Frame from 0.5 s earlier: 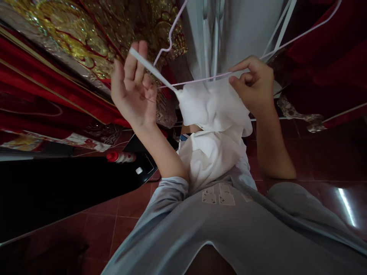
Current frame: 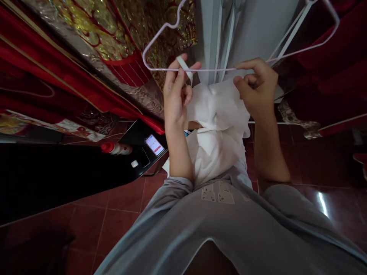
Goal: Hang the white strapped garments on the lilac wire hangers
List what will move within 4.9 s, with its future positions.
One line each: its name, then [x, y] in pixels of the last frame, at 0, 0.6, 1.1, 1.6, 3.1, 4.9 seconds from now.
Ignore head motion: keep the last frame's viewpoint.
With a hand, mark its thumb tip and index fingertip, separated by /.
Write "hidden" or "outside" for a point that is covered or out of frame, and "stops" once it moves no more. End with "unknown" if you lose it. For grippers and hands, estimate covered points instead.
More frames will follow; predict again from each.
lilac wire hanger: [235, 69] [233, 69] [232, 70] [239, 71] [250, 71] [241, 69]
left hand: [180, 69]/[187, 61] [181, 68]/[189, 74] [180, 69]/[189, 74] [184, 71]/[193, 75] [175, 38]/[167, 41] [168, 69]/[172, 73]
right hand: [237, 81]/[234, 72] [277, 60]/[275, 53] [344, 10]/outside [258, 65]/[253, 61] [258, 70]/[257, 67] unknown

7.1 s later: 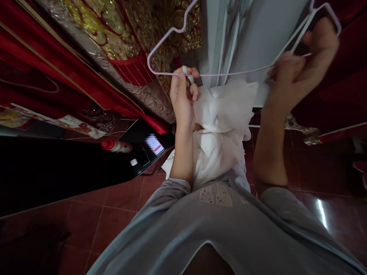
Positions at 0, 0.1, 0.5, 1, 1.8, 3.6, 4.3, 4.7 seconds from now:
lilac wire hanger: [239, 73] [239, 73] [235, 74] [239, 73] [248, 75] [238, 73] [242, 73] [243, 73]
left hand: [182, 71]/[191, 73] [182, 73]/[191, 75] [172, 70]/[183, 73] [172, 68]/[184, 71] [164, 79]/[157, 65] [176, 69]/[179, 70] [177, 68]/[181, 73] [181, 70]/[183, 74]
right hand: [278, 69]/[309, 29] [277, 63]/[281, 46] [298, 36]/[296, 27] unknown

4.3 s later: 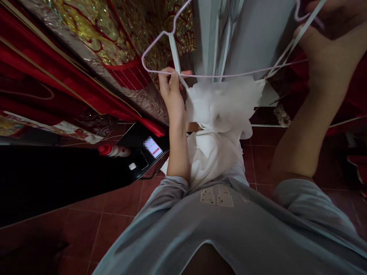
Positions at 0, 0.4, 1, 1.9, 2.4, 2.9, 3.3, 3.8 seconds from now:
left hand: [173, 72]/[176, 76] [177, 73]/[178, 77] [188, 84]/[195, 93] [182, 76]/[192, 66] [184, 70]/[194, 81] stops
right hand: [295, 37]/[305, 14] [311, 38]/[334, 5] [236, 80]/[232, 81] [228, 82]/[224, 79] [280, 72]/[283, 51] [272, 58]/[274, 58] [272, 65]/[272, 59] [316, 14]/outside

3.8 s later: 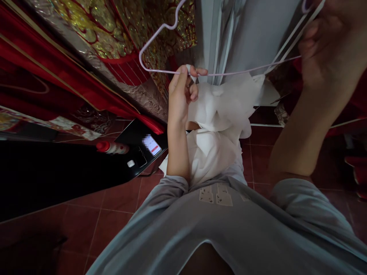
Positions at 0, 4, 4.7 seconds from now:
lilac wire hanger: [234, 73] [241, 70] [244, 76]
left hand: [184, 66]/[193, 77] [175, 70]/[179, 75] [181, 69]/[192, 78]
right hand: [324, 9]/outside [298, 34]/outside [232, 87]/[233, 81]

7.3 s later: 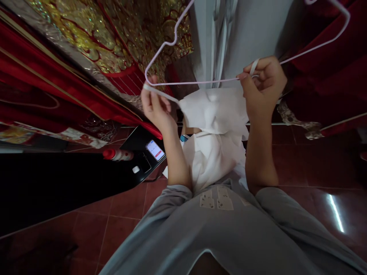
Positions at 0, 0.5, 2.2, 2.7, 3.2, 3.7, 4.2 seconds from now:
white strapped garment: [213, 134] [214, 133] [220, 130] [220, 130] [219, 131] [216, 133] [212, 132]
left hand: [154, 91]/[152, 80] [158, 62]/[159, 51] [168, 80]/[169, 81] [168, 78]/[168, 80] [171, 79]/[171, 82] [178, 84]/[188, 90] [113, 68]/[124, 38]
right hand: [242, 75]/[247, 76] [256, 75]/[244, 72] [345, 26]/[353, 11] [318, 14]/outside [270, 60]/[274, 35] [237, 81]/[233, 79] [233, 85]/[227, 78]

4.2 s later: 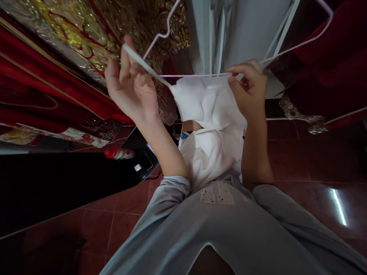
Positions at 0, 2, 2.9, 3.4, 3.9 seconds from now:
lilac wire hanger: [234, 73] [224, 70] [239, 68] [246, 66] [245, 67]
left hand: [106, 65]/[115, 32] [176, 73]/[179, 73] [128, 65]/[139, 54] [121, 59]/[126, 53] [138, 20]/[150, 21]
right hand: [232, 78]/[225, 72] [331, 20]/outside [229, 76]/[232, 63] [232, 75]/[235, 64] [231, 80]/[235, 65]

